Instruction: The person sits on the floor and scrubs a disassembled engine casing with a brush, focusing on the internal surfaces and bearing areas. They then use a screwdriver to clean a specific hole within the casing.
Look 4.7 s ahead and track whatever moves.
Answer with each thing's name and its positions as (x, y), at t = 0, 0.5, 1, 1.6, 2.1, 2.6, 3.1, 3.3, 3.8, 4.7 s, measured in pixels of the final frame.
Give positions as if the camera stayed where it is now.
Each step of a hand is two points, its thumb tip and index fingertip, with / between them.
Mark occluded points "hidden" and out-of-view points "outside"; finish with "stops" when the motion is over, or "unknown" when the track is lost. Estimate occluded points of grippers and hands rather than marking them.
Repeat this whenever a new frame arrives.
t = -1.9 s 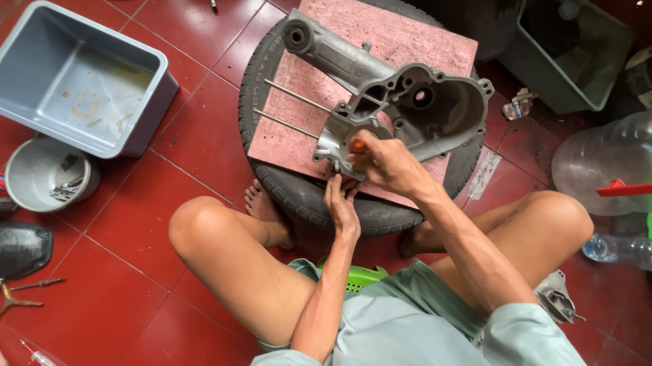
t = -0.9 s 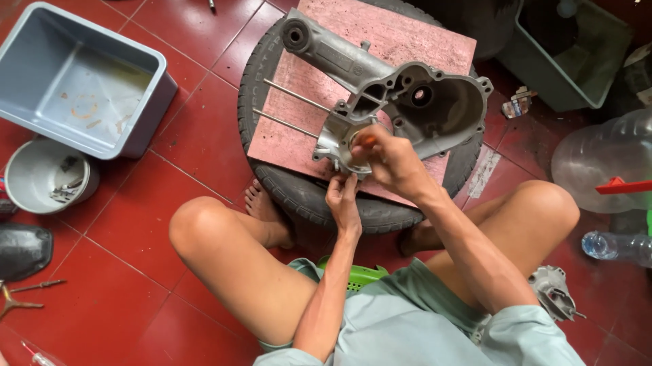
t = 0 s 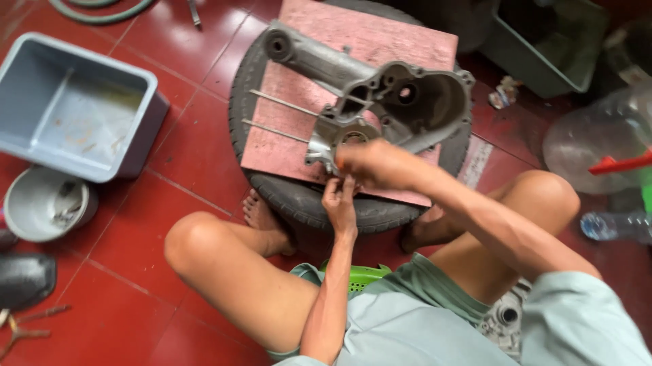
orange-handled paintbrush: (343, 163) (358, 151) (342, 146) (376, 152) (456, 109) (410, 134) (418, 133) (447, 111) (445, 99) (426, 112)
left hand: (350, 176)/(350, 179) (349, 181)/(353, 184) (351, 182)/(360, 188) (359, 177)/(353, 176) (375, 169)/(368, 156) (371, 176)/(381, 168) stops
right hand: (358, 178)/(341, 170) (372, 153)/(359, 160) (351, 156)/(340, 147) (379, 159)/(364, 155) (463, 100)/(463, 100) (403, 133)/(402, 127) (413, 143)/(407, 133) (439, 104)/(435, 106) (442, 100)/(438, 96) (412, 106)/(418, 118)

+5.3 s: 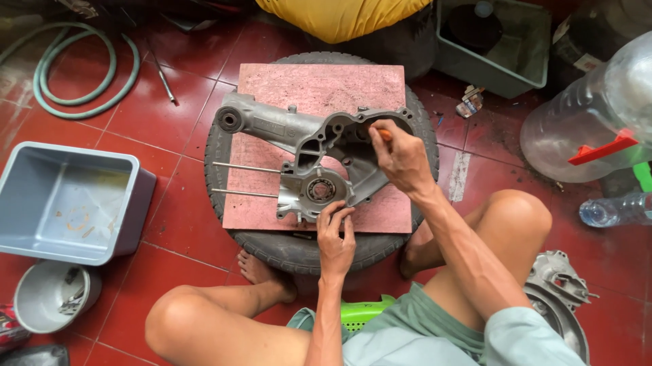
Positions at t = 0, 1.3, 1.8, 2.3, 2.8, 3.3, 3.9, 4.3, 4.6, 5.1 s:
orange-handled paintbrush: (381, 134) (433, 174) (448, 152) (457, 154) (389, 202) (382, 205) stops
left hand: (347, 216)/(355, 210) (341, 217)/(343, 211) (339, 218)/(340, 208) (343, 219)/(345, 211) (374, 227)/(378, 220) (359, 225)/(361, 215) outside outside (596, 360)/(601, 362) (616, 308)/(625, 305)
right hand: (371, 131)/(369, 128) (432, 169)/(432, 166) (455, 147)/(449, 151) (473, 143)/(464, 149) (390, 189)/(392, 189) (389, 193)/(408, 176) (645, 359)/(647, 347) outside (483, 362)/(497, 361) (636, 340)/(623, 326)

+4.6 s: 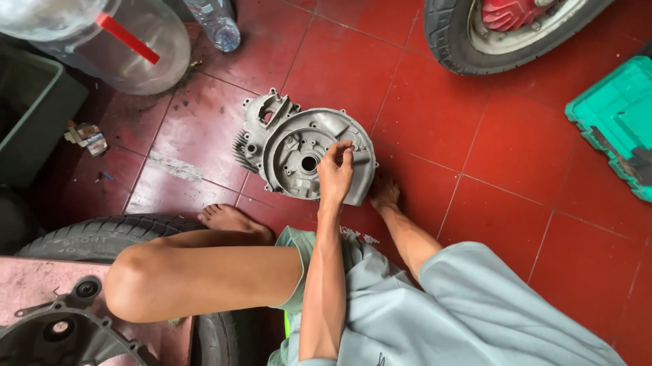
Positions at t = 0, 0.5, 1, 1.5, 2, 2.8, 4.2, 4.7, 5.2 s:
red-handled screwdriver: hidden (302, 122) outside outside outside outside hidden outside outside
left hand: (349, 151)/(353, 145) (287, 153)/(287, 142) outside outside outside outside outside outside outside
right hand: (371, 191)/(373, 177) (313, 154)/(303, 154) (16, 361)/(21, 363) outside outside outside outside outside outside

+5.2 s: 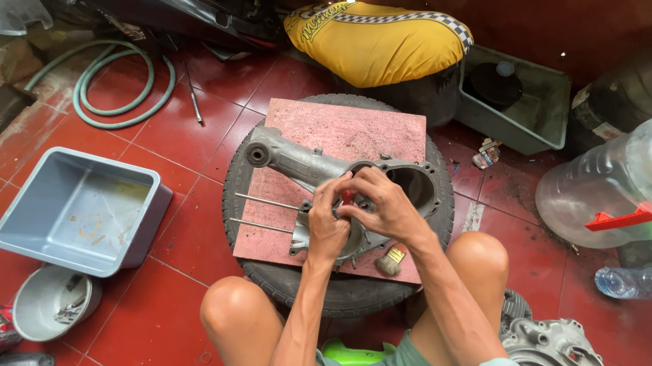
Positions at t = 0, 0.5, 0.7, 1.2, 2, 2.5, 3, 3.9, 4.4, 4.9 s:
red-handled screwdriver: (346, 197) (348, 193) (350, 191) (362, 201) (466, 210) (464, 203) (456, 179) (449, 176) (467, 121) (435, 150)
grey engine casing with long arm and two studs: (345, 189) (345, 189) (345, 189) (345, 189) (345, 189) (345, 189) (349, 192) (333, 180) (334, 193) (334, 188)
left hand: (348, 201)/(351, 181) (345, 203)/(338, 174) (345, 201)/(335, 173) (329, 201)/(330, 175) (375, 241)/(382, 229) (392, 236)/(395, 214) (435, 199)/(436, 175) (436, 190)/(431, 177) (333, 165)/(313, 132) (255, 131)/(244, 135)
right hand: (336, 208)/(339, 191) (342, 198)/(347, 192) (338, 193)/(352, 187) (373, 202)/(362, 189) (502, 204)/(487, 209) (501, 200)/(485, 202) (483, 162)/(474, 172) (449, 166)/(457, 181) (477, 132)/(471, 159) (417, 181)/(428, 171)

